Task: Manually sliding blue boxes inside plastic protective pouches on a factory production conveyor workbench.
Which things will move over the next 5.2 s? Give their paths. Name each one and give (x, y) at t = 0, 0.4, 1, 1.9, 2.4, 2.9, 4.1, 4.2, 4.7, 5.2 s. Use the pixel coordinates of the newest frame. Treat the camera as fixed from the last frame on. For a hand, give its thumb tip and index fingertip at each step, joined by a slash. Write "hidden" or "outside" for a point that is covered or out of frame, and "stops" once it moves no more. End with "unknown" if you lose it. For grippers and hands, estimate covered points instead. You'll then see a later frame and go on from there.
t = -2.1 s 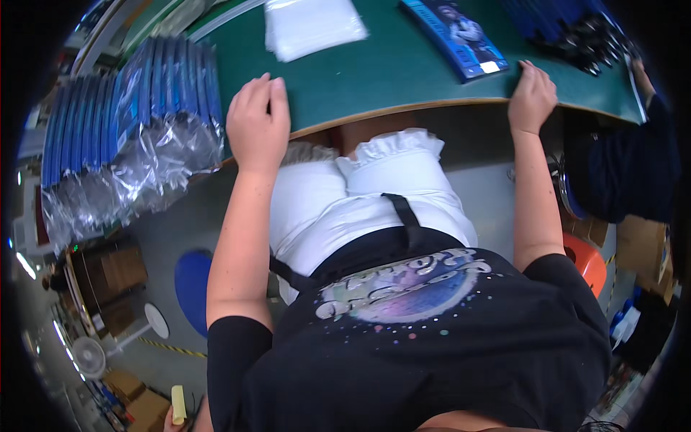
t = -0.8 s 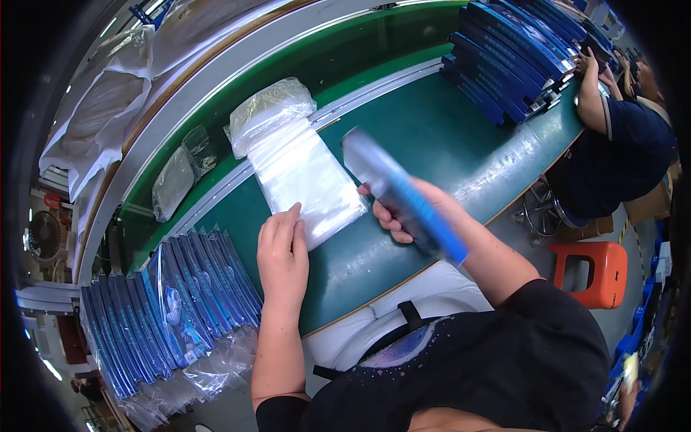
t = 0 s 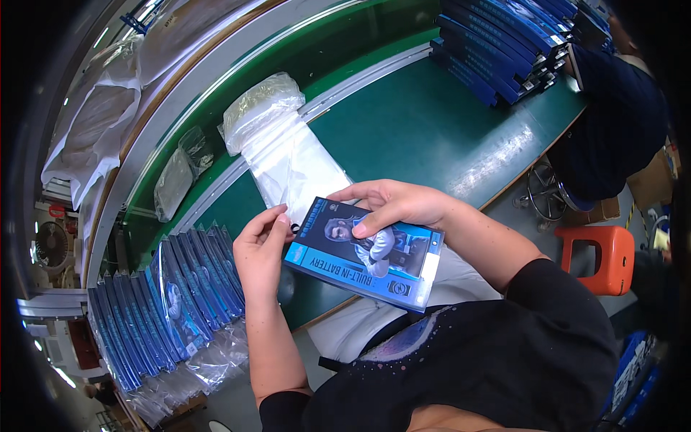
blue battery box: (365, 253) (357, 250) (359, 250) (344, 231) (299, 180) (332, 214) hidden hidden hidden hidden
stack of blue boxes: (488, 54) (488, 54) (488, 54) (488, 54) (488, 54) (488, 54) (488, 54) (488, 54) (472, 47) (474, 52)
clear plastic pouch: (297, 173) (297, 174) (299, 175) (303, 180) (310, 164) (334, 218) hidden hidden hidden hidden
left hand: (285, 216)/(287, 210) (279, 218)/(281, 212) (281, 224)/(282, 214) (279, 227)/(275, 206) (352, 240)/(360, 215) (296, 267)/(319, 252) (313, 247)/(285, 218) (321, 238)/(295, 208) (315, 249)/(293, 223) (326, 249)/(304, 223)
right hand: (357, 231)/(330, 206) (349, 230)/(322, 213) (350, 231)/(327, 212) (351, 216)/(368, 219) (353, 235)/(346, 134) (320, 332)/(277, 317) (497, 85)/(485, 84) (498, 86)/(484, 83) (507, 80)/(485, 81) (454, 114)/(524, 103)

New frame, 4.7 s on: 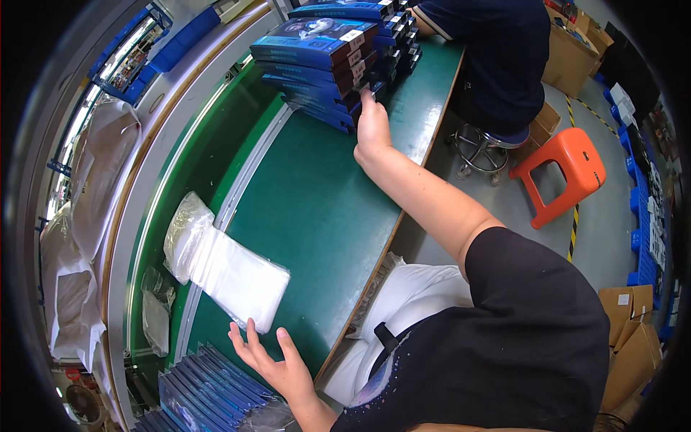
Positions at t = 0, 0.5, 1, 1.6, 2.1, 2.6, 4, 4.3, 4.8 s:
blue battery box: (315, 37) (315, 37) (304, 36) (292, 63) (259, 108) (251, 96) (317, 248) (316, 275) (312, 323)
stack of blue boxes: (321, 79) (320, 86) (314, 79) (307, 111) (285, 149) (284, 132) (289, 145) stops
left hand: (278, 333)/(251, 321) (285, 329)/(257, 317) (285, 341)/(254, 331) (310, 287)/(273, 264) (218, 165)/(262, 159) (209, 138)/(258, 108) (252, 320)/(248, 305) (256, 323)/(251, 306) (252, 312)/(247, 305)
right hand: (367, 87)/(352, 99) (332, 154)/(392, 97) (336, 133)/(380, 87) (343, 173)/(372, 125) (354, 96)/(354, 107) (284, 95)/(274, 122) (294, 217)/(301, 260) (313, 246)/(303, 252) (289, 310)/(270, 301)

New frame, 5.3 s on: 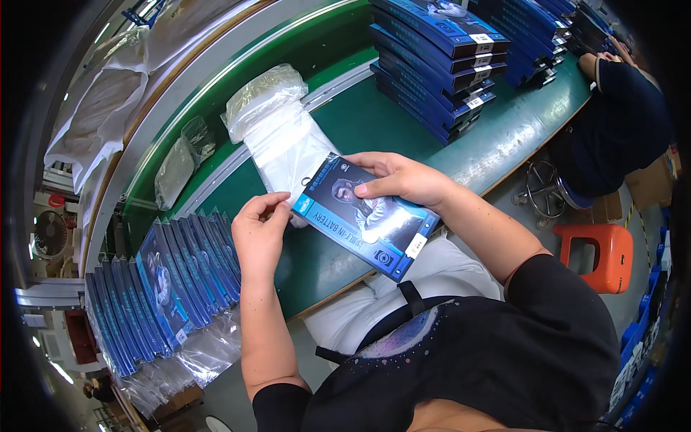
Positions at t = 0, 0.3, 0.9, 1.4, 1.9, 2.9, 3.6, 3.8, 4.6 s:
blue battery box: (365, 216) (365, 215) (348, 226) (326, 134) (304, 218) (145, 291) stops
clear plastic pouch: (294, 157) (293, 158) (304, 177) (332, 155) (298, 265) hidden hidden hidden hidden
stack of bagged blue boxes: (119, 319) (119, 319) (119, 319) (119, 319) (119, 319) (119, 319) (119, 319) (119, 319) (115, 341)
left hand: (283, 204)/(285, 195) (290, 210)/(295, 195) (300, 209)/(297, 191) (340, 221)/(355, 195) (272, 292)/(256, 226) (272, 224)/(245, 215) (255, 242)/(225, 231) (282, 320)/(273, 294) (90, 335)/(98, 299)
right hand: (356, 193)/(337, 168) (355, 192)/(341, 165) (349, 203)/(372, 217) (375, 185)/(369, 120) (344, 329)/(298, 299) (379, 215)/(370, 207) (385, 202)/(374, 199) (369, 226)/(352, 216) (94, 341)/(109, 291)

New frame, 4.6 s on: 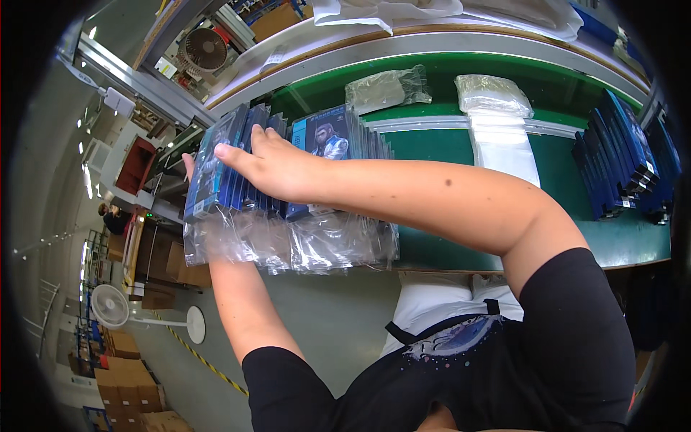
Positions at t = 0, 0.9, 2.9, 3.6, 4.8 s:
blue battery box: (322, 146) (310, 162) (335, 155) hidden hidden
blue battery box: (632, 135) (632, 135) (632, 135) (634, 129) (515, 236)
stack of bagged blue boxes: (232, 173) (241, 164) (260, 158) stops
stack of bagged blue boxes: (340, 173) (338, 181) (355, 183) stops
left hand: (185, 154)/(225, 132) (231, 189)/(260, 171) (474, 227)/(481, 215) (479, 196)/(492, 187) (475, 179)/(478, 175)
right hand: (218, 149)/(262, 128) (355, 162)/(384, 170) unknown

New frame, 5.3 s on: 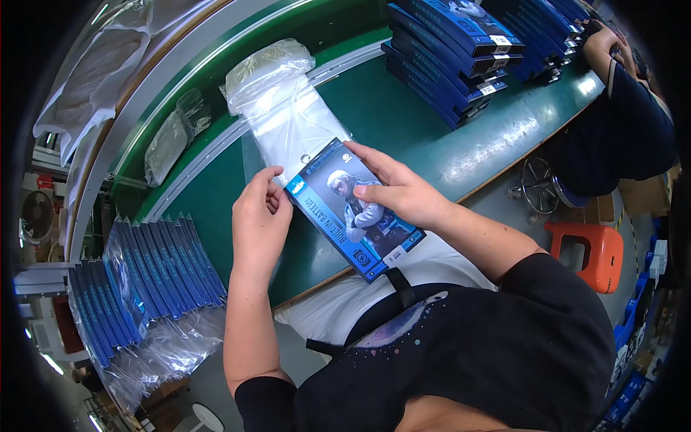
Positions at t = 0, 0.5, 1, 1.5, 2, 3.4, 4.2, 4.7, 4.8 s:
blue battery box: (355, 210) (379, 233) (339, 266) (360, 192) (307, 222) hidden hidden hidden hidden
blue battery box: (466, 19) (466, 19) (466, 19) (466, 19) (466, 19) (427, 15) (343, 232) (363, 219) (360, 222)
clear plastic pouch: (297, 138) (305, 172) (284, 226) (376, 212) (308, 237) hidden hidden hidden hidden
left hand: (282, 194)/(281, 171) (319, 234)/(324, 223) (301, 253)/(302, 225) (345, 306)/(357, 252) (274, 293)/(247, 228) (297, 183)/(295, 158) (292, 186)/(293, 176) (284, 199)/(287, 189) (284, 202)/(289, 190)
right hand: (356, 191)/(344, 147) (377, 208)/(365, 173) (350, 263)/(350, 256) (397, 235)/(385, 211) (355, 322)/(324, 307) (430, 10)/outside (355, 212)/(324, 183) (364, 207)/(344, 165) (361, 209)/(345, 162)

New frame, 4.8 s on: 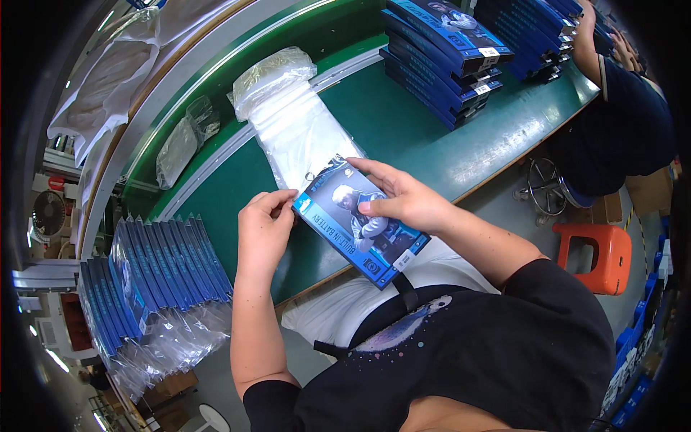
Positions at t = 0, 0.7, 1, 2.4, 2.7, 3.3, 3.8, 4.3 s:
blue battery box: (362, 221) (355, 219) (324, 225) (317, 237) (306, 246) (120, 278) hidden hidden
blue battery box: (450, 27) (450, 27) (450, 27) (450, 27) (450, 27) (450, 27) (438, 23) (436, 51)
clear plastic pouch: (307, 146) (312, 158) (281, 193) (311, 246) (301, 254) (124, 292) hidden hidden
left hand: (289, 203)/(293, 191) (299, 210)/(287, 187) (282, 202)/(293, 185) (271, 301)/(264, 231) (266, 312)/(259, 244) (132, 294)/(111, 275) (286, 215)/(284, 193) (295, 179)/(297, 164)
right hand: (361, 209)/(346, 165) (360, 213)/(368, 199) (355, 253)/(339, 208) (357, 177)/(359, 179) (365, 186)/(369, 185) (372, 151)/(365, 157) (416, 7)/outside (443, 17)/(396, 8)

